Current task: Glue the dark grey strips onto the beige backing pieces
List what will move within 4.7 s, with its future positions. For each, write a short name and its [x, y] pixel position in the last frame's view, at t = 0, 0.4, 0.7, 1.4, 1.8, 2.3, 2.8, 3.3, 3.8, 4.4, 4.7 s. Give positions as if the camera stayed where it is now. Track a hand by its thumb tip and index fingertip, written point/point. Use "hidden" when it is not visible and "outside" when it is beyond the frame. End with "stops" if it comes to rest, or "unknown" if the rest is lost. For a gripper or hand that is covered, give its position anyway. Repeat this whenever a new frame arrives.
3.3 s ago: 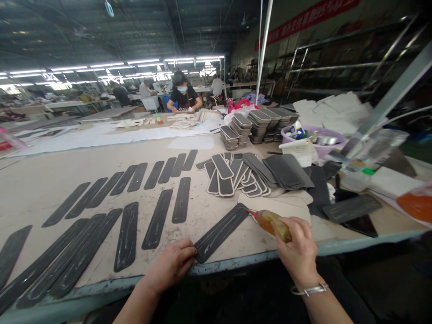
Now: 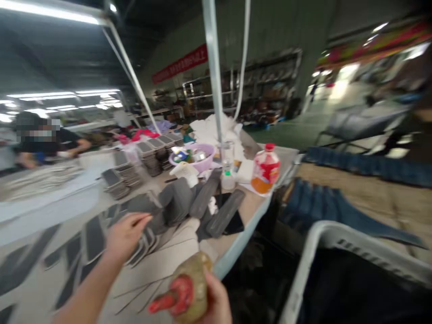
glue squeeze bottle with red nozzle: [188, 290] [152, 321] outside outside outside outside outside outside outside outside outside

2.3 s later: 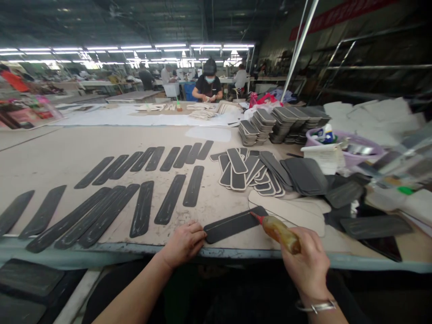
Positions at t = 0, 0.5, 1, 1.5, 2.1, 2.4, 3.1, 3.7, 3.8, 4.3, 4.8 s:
glue squeeze bottle with red nozzle: [279, 232] [274, 238] [241, 246] [278, 244] [253, 246] [279, 233] [287, 220] [295, 232] [291, 236] [291, 237] [348, 243]
dark grey strip: [235, 224] [238, 224] [239, 222] [235, 222] [235, 221] [235, 221] [232, 222] [231, 221] [232, 221] [232, 220] [271, 170]
left hand: [204, 238]/[207, 239] [203, 240]/[206, 240] [203, 240]/[205, 240] [204, 239]/[205, 241] [204, 239]/[206, 241] [204, 239]/[207, 240] [204, 237]/[209, 239] [205, 236]/[208, 240] [205, 236]/[208, 240] [209, 233]/[211, 235] [268, 143]/[261, 143]
right hand: [285, 236]/[287, 230] [275, 238]/[284, 235] [243, 248]/[248, 242] [281, 246]/[285, 240] [261, 247]/[262, 240] [283, 238]/[287, 231] [291, 223]/[297, 219] [299, 236]/[303, 230] [296, 236]/[302, 231] [300, 238]/[303, 234] [370, 246]/[355, 235]

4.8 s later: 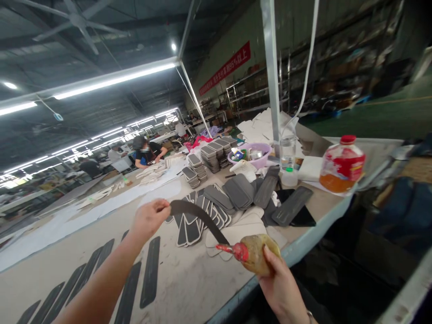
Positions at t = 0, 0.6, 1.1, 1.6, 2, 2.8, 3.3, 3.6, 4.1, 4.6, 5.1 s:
glue squeeze bottle with red nozzle: [257, 255] [271, 249] [273, 247] [273, 247] [273, 248] [233, 278] [193, 319] outside [187, 320] [217, 271] outside
dark grey strip: [201, 214] [240, 190] [248, 190] stops
dark grey strip: hidden hidden hidden [217, 196] [216, 195] [192, 287] [177, 304] stops
left hand: [170, 209]/[169, 209] [234, 182]/[236, 180] [239, 204]/[242, 202] [230, 208]/[227, 206] [222, 204]/[222, 205] outside/[170, 322] outside outside outside outside outside
right hand: [265, 248]/[260, 241] [282, 242]/[274, 235] [285, 240]/[274, 235] [281, 240]/[274, 237] [280, 240]/[273, 235] [233, 275]/[236, 257] [194, 320]/[199, 303] outside/[184, 318] [192, 319]/[190, 308] [219, 271]/[220, 263] outside/[186, 317]

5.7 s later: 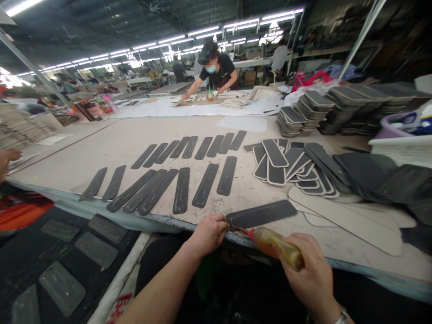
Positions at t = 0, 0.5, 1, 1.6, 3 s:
glue squeeze bottle with red nozzle: [275, 247] [330, 237] [304, 231] [332, 226] [297, 229]
right hand: [281, 249]/[284, 242] [336, 242]/[346, 236] [308, 235]/[313, 227] [336, 226]/[347, 225] [306, 228]/[315, 222]

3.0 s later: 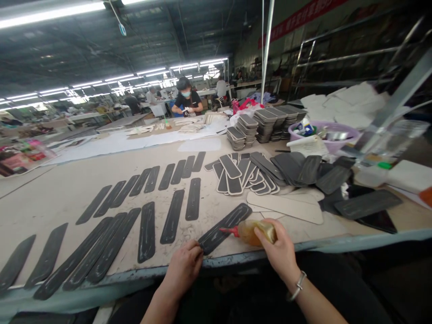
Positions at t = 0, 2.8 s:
left hand: [201, 252]/[204, 259] [180, 250]/[185, 238]

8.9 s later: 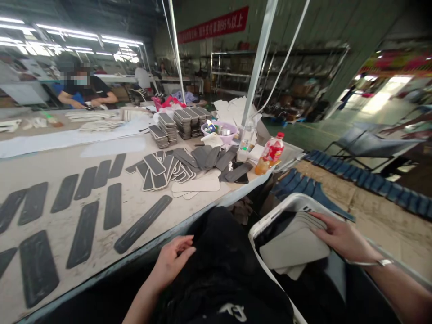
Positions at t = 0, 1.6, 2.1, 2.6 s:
stack of beige backing pieces: [296, 245] hidden [202, 185] [191, 190]
left hand: [192, 247]/[194, 238] [108, 271]/[117, 263] [116, 266]/[124, 256] [116, 259]/[118, 250]

